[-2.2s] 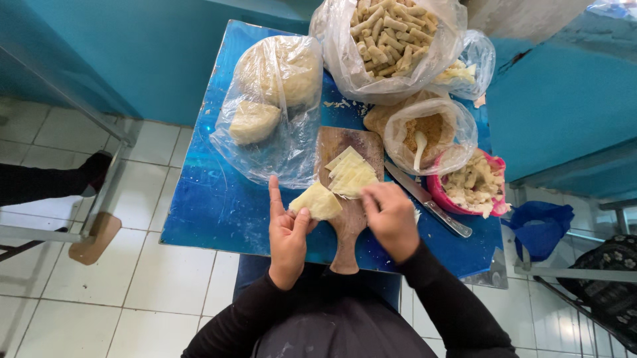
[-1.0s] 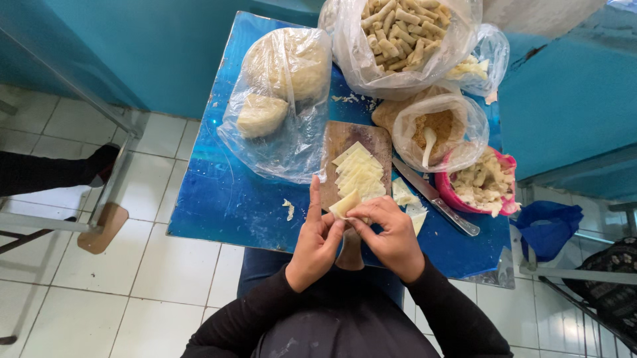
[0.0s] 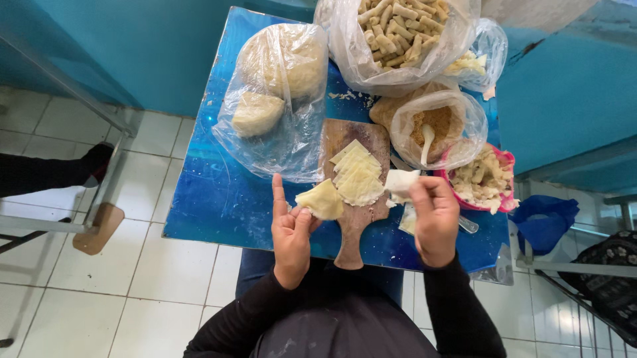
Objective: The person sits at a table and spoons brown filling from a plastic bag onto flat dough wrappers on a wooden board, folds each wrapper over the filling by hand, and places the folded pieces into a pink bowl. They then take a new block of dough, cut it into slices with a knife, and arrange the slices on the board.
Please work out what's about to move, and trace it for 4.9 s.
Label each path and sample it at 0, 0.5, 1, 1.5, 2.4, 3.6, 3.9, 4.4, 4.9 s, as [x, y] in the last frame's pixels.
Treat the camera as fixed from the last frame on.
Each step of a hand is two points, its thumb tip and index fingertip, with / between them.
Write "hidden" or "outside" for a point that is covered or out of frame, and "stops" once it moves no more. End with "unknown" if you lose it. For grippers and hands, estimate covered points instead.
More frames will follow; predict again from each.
stack of pale dough wrappers: [321, 200] [322, 202] [328, 204] [316, 196] [318, 198] [336, 207] [317, 201] [316, 202] [322, 202]
thin square dough wrapper: [401, 182] [362, 192] [362, 195] [357, 203] [357, 194] [359, 194] [359, 194] hidden hidden
thin square dough wrapper: hidden hidden hidden hidden hidden [351, 195] [399, 181] [357, 199] [358, 202]
left hand: [307, 210]/[275, 178] [311, 211]/[280, 178] [321, 213]/[292, 176] [310, 209]/[278, 176] [313, 211]/[280, 177] [332, 215]/[306, 177] [314, 210]/[287, 176] [314, 208]/[286, 174] [324, 210]/[294, 174]
right hand: [414, 183]/[409, 180] [354, 212]/[354, 202] [356, 219]/[358, 205] [356, 214]/[366, 202] [364, 179]/[367, 176] [366, 202]/[362, 199] [415, 179]/[411, 174] [363, 219]/[359, 205] [358, 223]/[360, 206]

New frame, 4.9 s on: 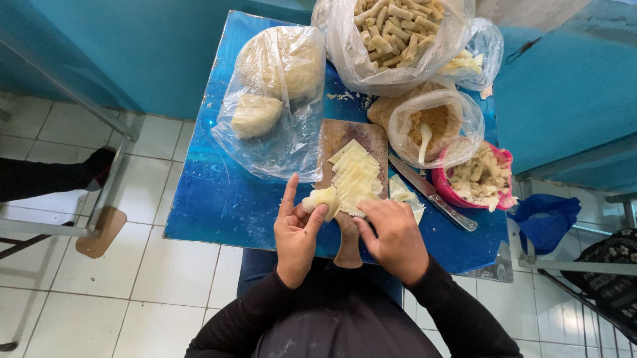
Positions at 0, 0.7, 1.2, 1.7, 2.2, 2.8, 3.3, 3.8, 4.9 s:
stack of pale dough wrappers: [321, 202] [343, 206] [343, 207] [349, 205] [343, 210] [318, 207] [319, 208] [350, 218] [362, 216]
thin square dough wrapper: hidden hidden hidden hidden [373, 200] [362, 199] [355, 205] [358, 202] hidden
left hand: [324, 210]/[293, 175] [345, 215]/[331, 180] [344, 213]/[330, 180] [344, 214]/[330, 179] [332, 215]/[313, 182] [324, 213]/[296, 175] [319, 210]/[296, 175] [342, 229]/[322, 188] [347, 215]/[339, 181]
right hand: [357, 223]/[359, 206] [371, 183]/[373, 179] [371, 203]/[378, 204] [355, 217]/[362, 208] [380, 206]/[375, 202] [378, 201]/[376, 188] [347, 222]/[351, 203] [361, 222]/[367, 217] [364, 206]/[369, 197]

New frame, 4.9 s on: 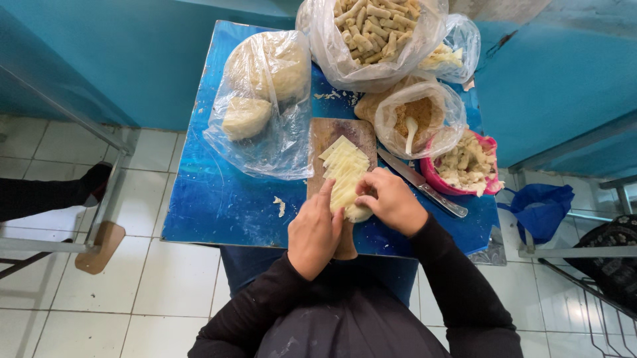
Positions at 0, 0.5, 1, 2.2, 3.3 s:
left hand: [341, 210]/[331, 177] [341, 215]/[346, 197] [342, 211]/[339, 193] [334, 208]/[336, 190] [342, 212]/[330, 176]
right hand: [357, 201]/[362, 193] [411, 186]/[421, 170] [449, 204]/[464, 182] [442, 212]/[445, 193] [381, 162]/[354, 146]

